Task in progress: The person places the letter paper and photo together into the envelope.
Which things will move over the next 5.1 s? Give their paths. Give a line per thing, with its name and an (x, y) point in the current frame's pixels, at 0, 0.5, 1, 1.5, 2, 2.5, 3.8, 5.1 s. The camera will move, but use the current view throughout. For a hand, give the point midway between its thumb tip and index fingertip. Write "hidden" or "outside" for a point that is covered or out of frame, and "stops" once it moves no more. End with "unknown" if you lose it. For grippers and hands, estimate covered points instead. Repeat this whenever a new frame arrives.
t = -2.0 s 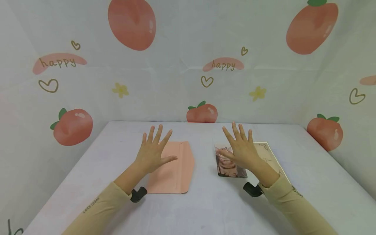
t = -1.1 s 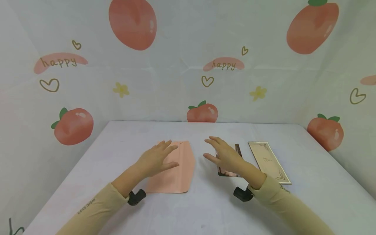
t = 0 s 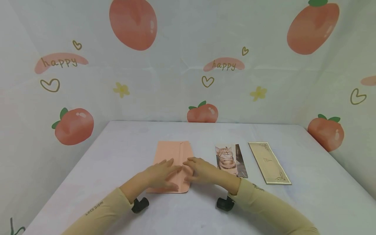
right hand: (182, 172) (182, 175) (183, 176) (183, 176) (183, 176) (184, 174) (221, 157) (240, 161)

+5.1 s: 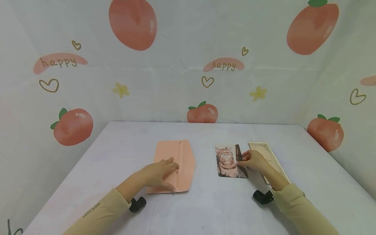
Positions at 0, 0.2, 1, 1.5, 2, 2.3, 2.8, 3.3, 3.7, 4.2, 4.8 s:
cat photo: (231, 161) (230, 161) (231, 159) (229, 157) (226, 157) (223, 157) (216, 157) (210, 157) (206, 158) (201, 160) (196, 162)
right hand: (240, 162) (240, 162) (241, 156) (241, 153) (237, 151) (234, 150) (226, 150) (220, 150) (215, 151) (210, 153) (204, 155)

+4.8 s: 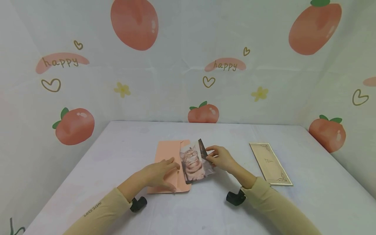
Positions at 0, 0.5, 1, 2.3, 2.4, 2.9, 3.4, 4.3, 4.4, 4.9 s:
cat photo: (197, 162) (192, 162) (187, 163) (184, 163) (183, 163) (181, 163) stops
right hand: (205, 155) (200, 156) (195, 156) (186, 159) (185, 159) (182, 161) (180, 161) (178, 162) (178, 162) (182, 161)

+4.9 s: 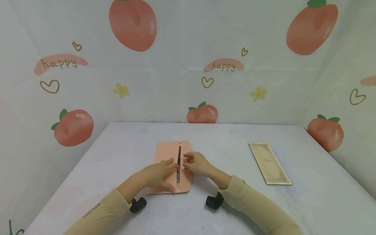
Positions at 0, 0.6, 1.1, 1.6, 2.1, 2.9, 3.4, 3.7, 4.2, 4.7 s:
beige bordered letter paper: (269, 163) (269, 163) (269, 163) (269, 163) (269, 163) (269, 163) (269, 161) (266, 161) (261, 157) (255, 156)
right hand: (181, 162) (197, 161) (222, 155) (251, 153) (271, 154) (275, 161) (276, 160) (277, 156) (270, 153) (263, 151)

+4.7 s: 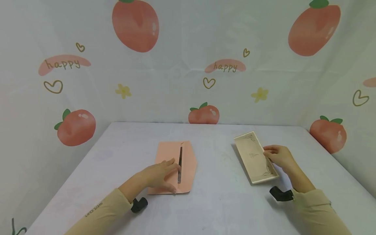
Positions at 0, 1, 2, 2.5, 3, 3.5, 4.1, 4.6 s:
beige bordered letter paper: (256, 157) (243, 155) (233, 156) (227, 157) (221, 156) (215, 157) (209, 159) (203, 161)
right hand: (264, 152) (252, 150) (240, 150) (234, 150) (228, 150) (222, 151) (215, 152) (210, 153)

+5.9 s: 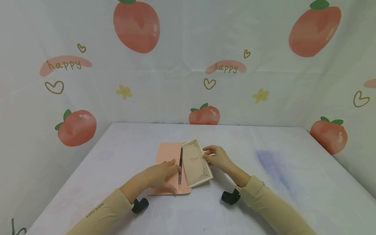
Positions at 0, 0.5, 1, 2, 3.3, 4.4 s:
beige bordered letter paper: (197, 162) (193, 163) (190, 164) (187, 166) stops
right hand: (200, 155) (199, 157) (197, 159) (192, 162) (188, 161) (186, 161)

